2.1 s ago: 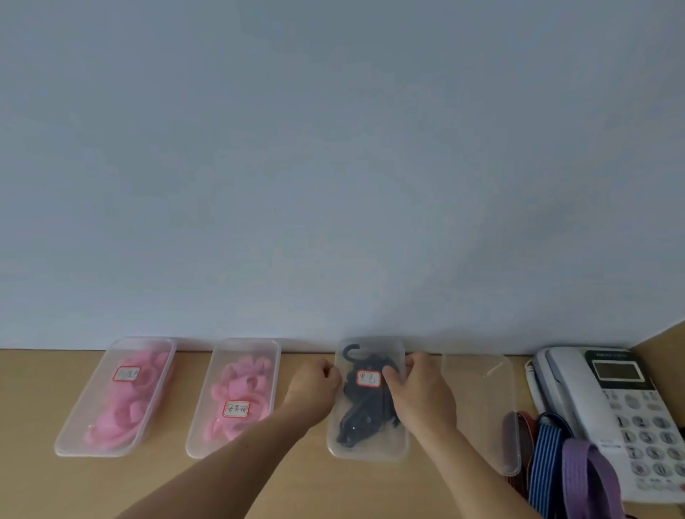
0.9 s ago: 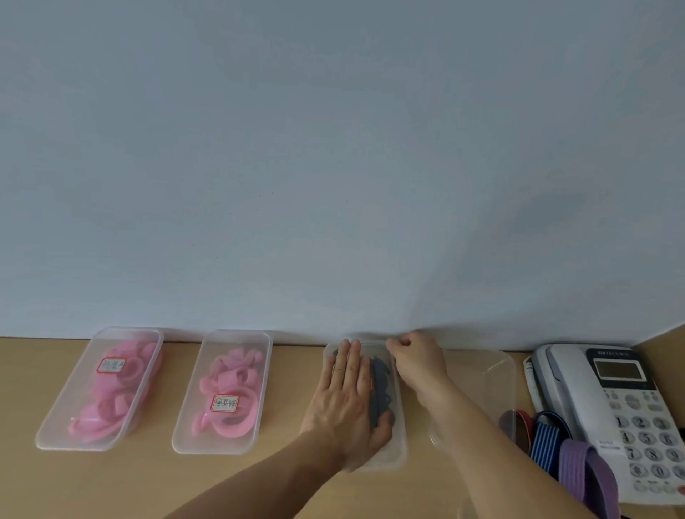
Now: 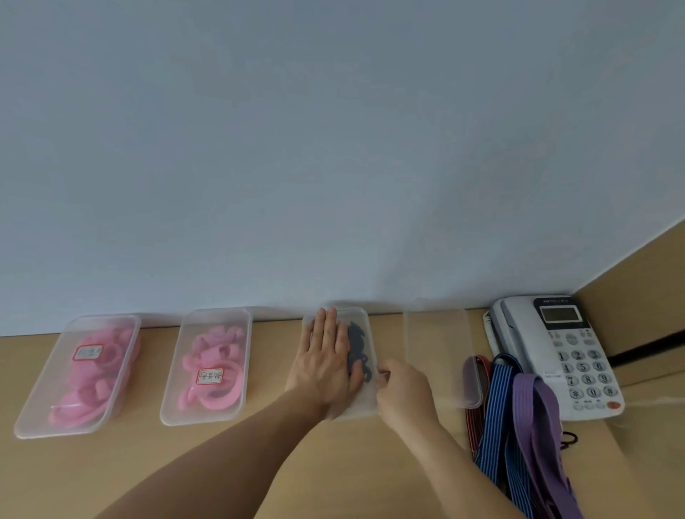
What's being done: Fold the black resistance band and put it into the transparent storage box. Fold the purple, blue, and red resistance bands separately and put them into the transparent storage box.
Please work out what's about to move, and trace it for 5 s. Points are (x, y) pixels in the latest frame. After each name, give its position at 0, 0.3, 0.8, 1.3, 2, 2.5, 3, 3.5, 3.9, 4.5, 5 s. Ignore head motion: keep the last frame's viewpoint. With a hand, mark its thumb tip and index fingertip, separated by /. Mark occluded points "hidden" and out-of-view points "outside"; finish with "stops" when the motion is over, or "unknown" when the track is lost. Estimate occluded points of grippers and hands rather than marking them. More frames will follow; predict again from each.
purple striped elastic band with hooks: (541, 441) (541, 441) (541, 441) (541, 441) (541, 441) (541, 441) (541, 441) (541, 441) (551, 467) (576, 476) (665, 504)
left hand: (358, 355)/(338, 313) (357, 353)/(339, 311) (359, 357)/(331, 310) (357, 367)/(337, 324) (398, 389)/(401, 356) (467, 464)/(468, 445) (506, 477)/(499, 456) (534, 479)/(522, 453) (546, 473)/(534, 444) (584, 455)/(567, 441) outside/(678, 476)
right hand: (381, 373)/(373, 379) (380, 381)/(376, 391) (380, 385)/(372, 385) (376, 382)/(372, 386) (456, 402)/(449, 398) (529, 471)/(535, 458) (544, 464)/(563, 440) (543, 481)/(556, 453) (577, 454)/(570, 441) (582, 438)/(600, 459) outside

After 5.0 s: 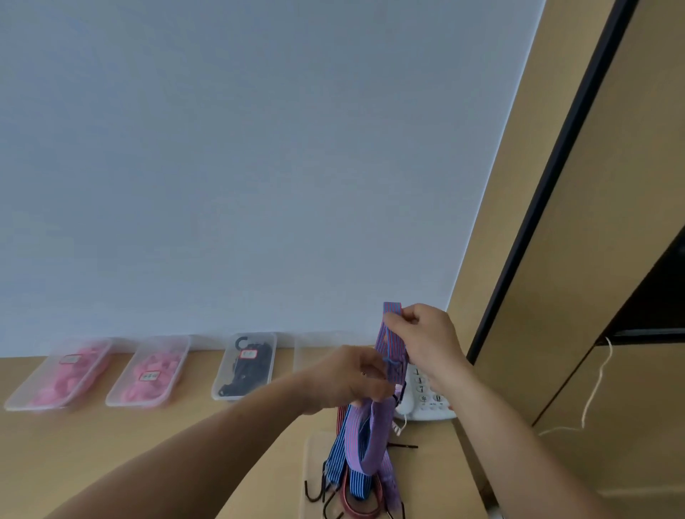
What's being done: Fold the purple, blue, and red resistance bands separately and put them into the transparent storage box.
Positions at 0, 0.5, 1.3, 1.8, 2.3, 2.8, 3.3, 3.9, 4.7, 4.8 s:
purple striped elastic band with hooks: (380, 401) (376, 411) (368, 418) (371, 413) (370, 353) (371, 364) (368, 346) (375, 371) stops
left hand: (389, 392)/(387, 384) (386, 385)/(394, 389) (367, 357)/(371, 353) (383, 359)/(379, 357) (359, 297)/(348, 307) (366, 301)/(351, 313) (356, 291)/(372, 305) (353, 308)/(350, 326) (354, 332)/(362, 330) (352, 332)/(370, 310)
right hand: (386, 317)/(390, 330) (379, 314)/(381, 339) (395, 409)/(371, 412) (384, 342)/(374, 317) (374, 314)/(357, 327) (365, 317)/(358, 335) (370, 316)/(358, 338) (368, 328)/(354, 359) (366, 316)/(347, 350) (366, 318)/(350, 347)

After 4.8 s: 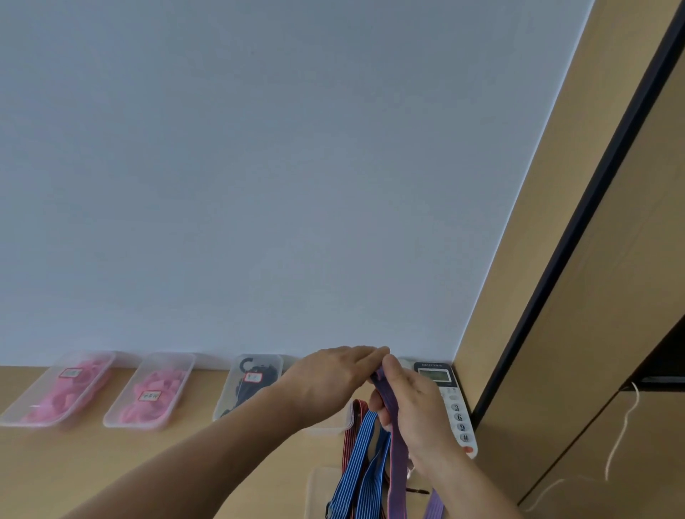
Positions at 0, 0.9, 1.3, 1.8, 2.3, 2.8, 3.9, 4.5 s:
purple striped elastic band with hooks: (393, 412) (387, 382) (393, 400) (395, 421) (388, 384) (388, 392) (386, 370) (391, 387)
left hand: (368, 368)/(387, 345) (380, 360)/(383, 358) (377, 359)/(380, 351) (354, 369)/(387, 349) (385, 355)/(393, 365) (379, 357)/(380, 349) (387, 359)/(389, 360) (377, 361)/(385, 347)
right hand: (385, 356)/(365, 385) (391, 365)/(387, 410) (391, 362)/(377, 396) (392, 357)/(375, 385) (388, 369)/(380, 392) (392, 363)/(371, 396) (393, 364)/(378, 386) (400, 356)/(377, 393)

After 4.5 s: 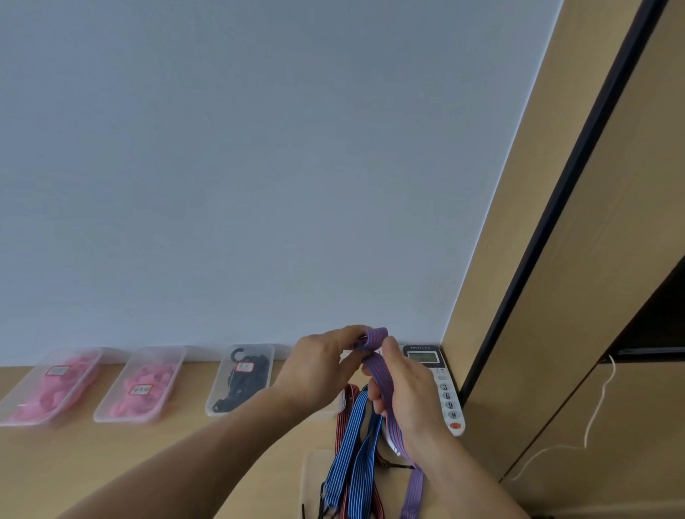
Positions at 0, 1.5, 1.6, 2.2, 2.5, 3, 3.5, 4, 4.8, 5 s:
purple striped elastic band with hooks: (379, 369) (377, 368) (377, 368) (376, 338) (371, 328) (378, 358) (379, 337) (371, 327) (380, 361) (378, 336)
left hand: (365, 344)/(372, 331) (367, 344)/(370, 323) (363, 345)/(370, 323) (365, 323)/(382, 340) (375, 333)/(367, 313) (364, 344)/(371, 321) (357, 338)/(365, 314) (375, 336)/(368, 317) (350, 346)/(376, 321) (347, 337)/(353, 301)
right hand: (386, 339)/(365, 376) (380, 339)/(362, 370) (384, 336)/(359, 367) (377, 344)/(370, 357) (375, 343)/(370, 372) (388, 330)/(366, 375) (393, 334)/(374, 367) (381, 349)/(376, 379) (390, 335)/(360, 367) (385, 340)/(369, 357)

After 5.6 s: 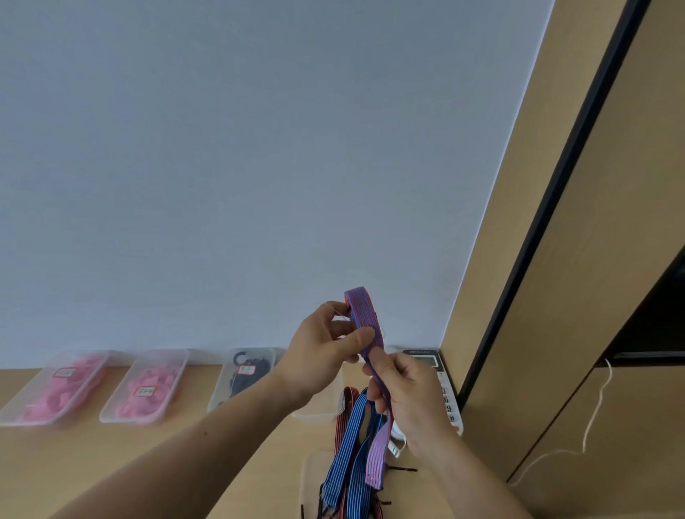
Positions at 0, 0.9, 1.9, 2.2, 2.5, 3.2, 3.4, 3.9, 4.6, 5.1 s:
purple striped elastic band with hooks: (366, 326) (372, 336) (381, 357) (375, 355) (368, 341) (363, 323) (361, 322) (364, 329) (378, 331) (358, 341)
left hand: (369, 329)/(359, 316) (349, 339)/(355, 311) (358, 353)/(366, 318) (347, 340)/(366, 316) (355, 324)/(367, 336) (371, 338)/(359, 307) (368, 334)/(355, 298) (364, 340)/(365, 305) (366, 321)/(360, 319) (359, 348)/(354, 345)
right hand: (371, 348)/(364, 376) (384, 334)/(366, 366) (399, 331)/(362, 373) (381, 337)/(361, 373) (371, 346)/(367, 371) (371, 350)/(369, 374) (369, 357)/(368, 377) (369, 341)/(350, 362) (368, 347)/(369, 321) (369, 343)/(365, 335)

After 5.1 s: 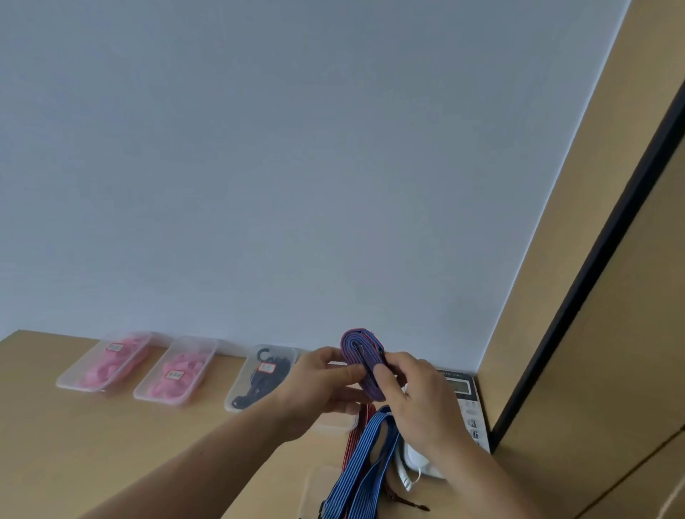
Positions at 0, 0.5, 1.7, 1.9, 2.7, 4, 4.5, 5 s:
purple striped elastic band with hooks: (366, 361) (316, 367) (294, 344) (294, 341) (296, 348) (307, 382) stops
blue striped elastic band with hooks: (361, 465) (361, 465) (361, 465) (361, 465) (361, 465) (358, 477) (347, 443) (397, 368)
left hand: (365, 369)/(363, 364) (324, 390)/(342, 382) (302, 384)/(308, 380) (304, 383)/(307, 380) (306, 368)/(312, 360) (347, 449)/(345, 436) (372, 388)/(363, 396) (368, 356)/(371, 355)
right hand: (375, 365)/(375, 354) (331, 381)/(334, 381) (325, 386)/(324, 383) (320, 383)/(322, 383) (329, 381)/(329, 365) (365, 438)/(370, 441) (388, 360)/(387, 358) (414, 312)/(401, 312)

